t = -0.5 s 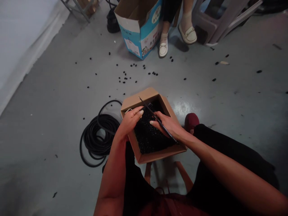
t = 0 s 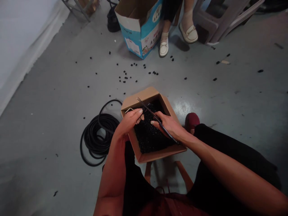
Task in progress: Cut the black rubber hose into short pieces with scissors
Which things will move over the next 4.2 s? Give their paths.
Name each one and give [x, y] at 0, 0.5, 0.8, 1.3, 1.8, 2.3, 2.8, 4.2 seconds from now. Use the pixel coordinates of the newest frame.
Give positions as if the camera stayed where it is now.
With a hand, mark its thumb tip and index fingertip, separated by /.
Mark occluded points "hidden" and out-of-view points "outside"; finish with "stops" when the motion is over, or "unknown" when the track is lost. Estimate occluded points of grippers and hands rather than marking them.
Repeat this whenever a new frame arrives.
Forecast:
large black scissors: [158, 120] [159, 122] [159, 123] [159, 124] [157, 125] [160, 137] [162, 150] outside
coiled black rubber hose: [101, 136] [102, 135] [103, 134] [103, 135] [104, 134] [101, 133] [98, 144] outside
left hand: [143, 110]/[145, 119] [145, 113]/[146, 114] [146, 115]/[145, 114] [145, 116]/[144, 116] [145, 121]/[143, 123] [144, 128]/[143, 131] [149, 140]/[148, 141] outside
right hand: [152, 122]/[154, 120] [152, 125]/[154, 120] [152, 125]/[155, 122] [153, 124]/[156, 125] [154, 130]/[157, 130] unknown

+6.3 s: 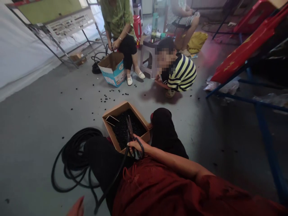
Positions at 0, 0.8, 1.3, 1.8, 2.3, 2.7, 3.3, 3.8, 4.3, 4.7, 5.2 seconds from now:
large black scissors: [132, 138] [138, 134] [137, 135] [137, 142] [135, 147] [137, 147] [137, 148] [138, 147] [137, 145] stops
coiled black rubber hose: [77, 153] [72, 155] [74, 155] [71, 157] [72, 156] [77, 153] [78, 152] [78, 152] [76, 152] [75, 152] [73, 154]
right hand: [127, 145]/[129, 141] [132, 137]/[133, 132] [132, 140]/[133, 136] [133, 151]/[132, 143] [132, 155]/[131, 146] [132, 156]/[131, 145] [132, 156]/[131, 145] [133, 150]/[133, 146] stops

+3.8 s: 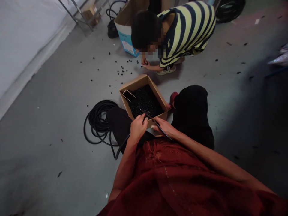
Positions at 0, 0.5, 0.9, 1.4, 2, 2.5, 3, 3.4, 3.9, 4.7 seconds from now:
large black scissors: [158, 125] [156, 122] [153, 122] [153, 122] [152, 117] [153, 118] [155, 121] [155, 119] [155, 119] [155, 114]
left hand: [146, 119]/[147, 114] [147, 118]/[147, 115] [145, 118]/[146, 124] [146, 118]/[147, 121] [144, 112]/[143, 117] [147, 114]/[144, 119] [147, 116]/[144, 121] [147, 115]/[144, 120] [147, 117]/[145, 119] [151, 123]/[153, 119]
right hand: [152, 127]/[152, 123] [153, 126]/[153, 123] [152, 127]/[151, 123] [152, 126]/[152, 124] [150, 121]/[150, 119] [152, 122]/[152, 121] [153, 124]/[153, 123] [154, 122]/[155, 122] [154, 123]/[155, 123] [152, 119]/[152, 116]

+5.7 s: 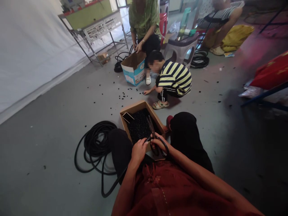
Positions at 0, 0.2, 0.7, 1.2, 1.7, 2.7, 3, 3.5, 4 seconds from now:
large black scissors: [154, 136] [155, 135] [154, 145] [154, 145] [154, 145] stops
coiled black rubber hose: [97, 144] [97, 145] [98, 143] [100, 142] stops
left hand: [147, 142]/[148, 139] [144, 141]/[145, 137] [138, 137]/[139, 134] [141, 138]/[142, 135] [142, 139]/[143, 135] [143, 139]/[145, 134] [143, 138]/[145, 134] [144, 136]/[145, 133] [145, 138]/[146, 137]
right hand: [151, 141]/[151, 138] [152, 140]/[152, 137] [152, 152]/[150, 144] [150, 151]/[148, 143] [149, 151]/[147, 142] [149, 148]/[148, 143] [150, 146]/[151, 144] stops

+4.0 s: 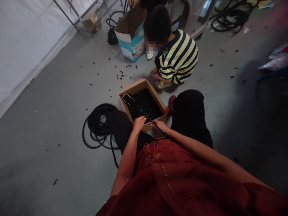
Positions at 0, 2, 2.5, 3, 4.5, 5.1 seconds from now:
large black scissors: [153, 123] hidden [157, 116] [157, 119] [158, 126] [158, 126]
left hand: [145, 118]/[147, 118] [153, 128]/[154, 132] [151, 124]/[153, 124] [141, 117]/[143, 117] [146, 122]/[147, 117] [146, 123]/[148, 119]

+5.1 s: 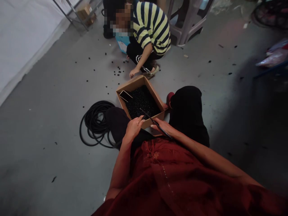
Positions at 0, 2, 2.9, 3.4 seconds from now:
coiled black rubber hose: [96, 121] [95, 121] [92, 123] [90, 123]
left hand: [144, 120]/[145, 116] [143, 118]/[143, 122] [135, 115]/[134, 111] [135, 115]/[133, 111]

